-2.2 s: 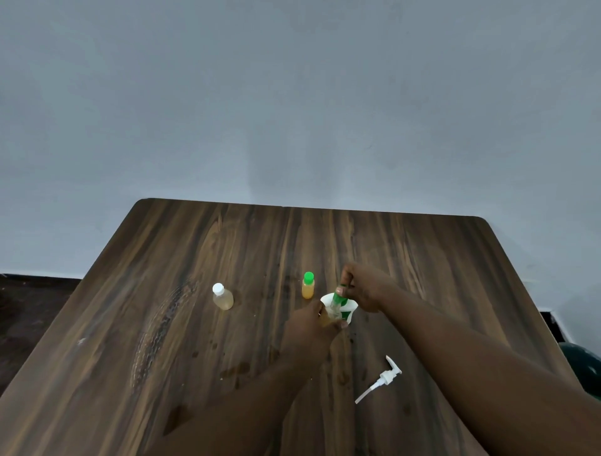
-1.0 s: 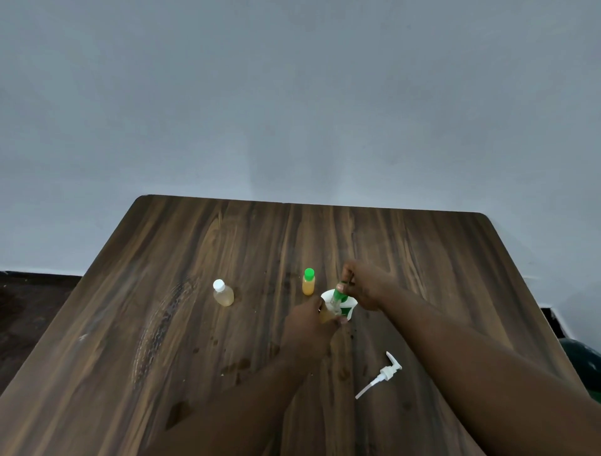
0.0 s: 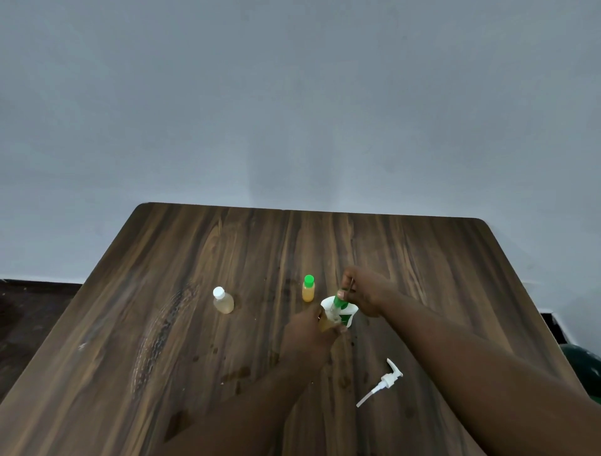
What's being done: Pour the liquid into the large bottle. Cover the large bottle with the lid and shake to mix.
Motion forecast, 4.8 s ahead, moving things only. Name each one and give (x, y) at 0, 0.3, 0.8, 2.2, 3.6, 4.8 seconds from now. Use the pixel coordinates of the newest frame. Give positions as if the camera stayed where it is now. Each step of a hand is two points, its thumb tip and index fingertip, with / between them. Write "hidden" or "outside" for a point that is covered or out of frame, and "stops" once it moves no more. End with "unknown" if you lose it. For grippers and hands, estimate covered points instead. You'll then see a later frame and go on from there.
clear pump bottle with orange liquid: (330, 320) (329, 320) (331, 317) (328, 320) (327, 319) (292, 297)
white pump lid with tube: (386, 381) (386, 381) (386, 381) (386, 381) (386, 381) (342, 228)
left hand: (344, 324)/(333, 308) (345, 326)/(333, 308) (345, 322)/(334, 312) (344, 324)/(331, 309) (342, 326)/(333, 309) (311, 308)/(297, 285)
right hand: (338, 295)/(348, 292) (338, 294)/(348, 293) (339, 292)/(349, 290) (338, 294)/(348, 292) (341, 290)/(347, 290) (334, 240)/(362, 204)

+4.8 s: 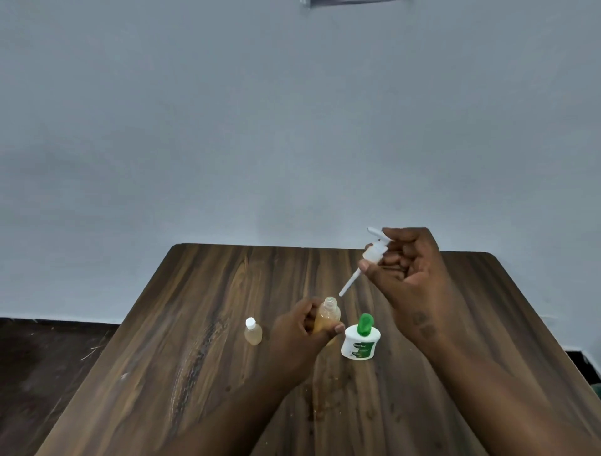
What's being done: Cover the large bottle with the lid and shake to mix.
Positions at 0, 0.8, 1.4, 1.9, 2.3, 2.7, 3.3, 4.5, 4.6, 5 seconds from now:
clear pump bottle with orange liquid: (326, 319) (328, 297) (330, 285) (333, 278) (334, 276) (339, 276) (340, 285) (346, 288) (341, 286) (335, 285)
white pump lid with tube: (372, 255) (325, 265) (330, 249) (333, 241) (333, 240) (341, 236) (343, 247) (348, 249) (342, 249) (337, 249)
left hand: (343, 327)/(329, 309) (343, 294)/(331, 284) (347, 280)/(335, 267) (346, 274)/(338, 260) (345, 274)/(340, 258) (350, 274)/(344, 254) (354, 282)/(346, 264) (358, 285)/(349, 270) (354, 284)/(344, 271) (343, 283)/(340, 264)
right hand: (363, 266)/(383, 238) (330, 264)/(333, 248) (331, 258)/(335, 205) (338, 247)/(339, 195) (335, 245)/(335, 197) (331, 247)/(337, 205) (330, 259)/(343, 220) (337, 259)/(338, 228) (343, 259)/(337, 224) (338, 258)/(330, 221)

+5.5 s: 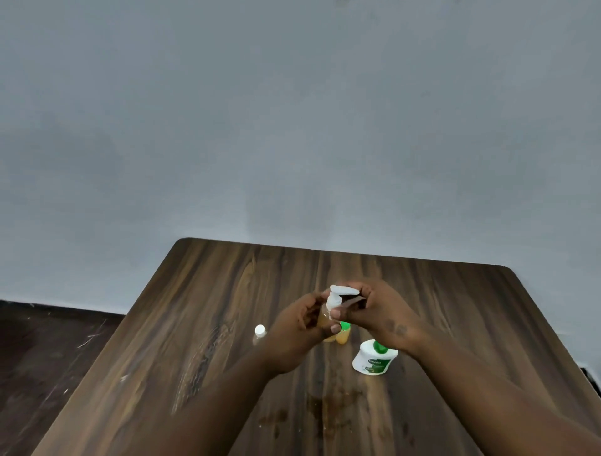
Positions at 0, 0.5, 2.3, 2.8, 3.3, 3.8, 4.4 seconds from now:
clear pump bottle with orange liquid: (329, 325) (301, 326) stops
white pump lid with tube: (335, 298) (303, 310) (300, 316) stops
small clear bottle: (259, 339) (259, 339) outside (374, 403) (382, 368) stops
small white screw cap: (260, 330) (260, 330) (382, 443) (424, 450) stops
left hand: (338, 327)/(335, 297) (223, 327)/(227, 312) outside (382, 406)/(378, 399) (387, 373)/(386, 371) (385, 369)/(384, 368) (389, 370)/(388, 366)
right hand: (332, 314)/(332, 304) (297, 319)/(300, 316) (378, 454)/(378, 447) (422, 428)/(420, 433) (377, 327)/(376, 330) (381, 326)/(371, 334) (381, 328)/(382, 337)

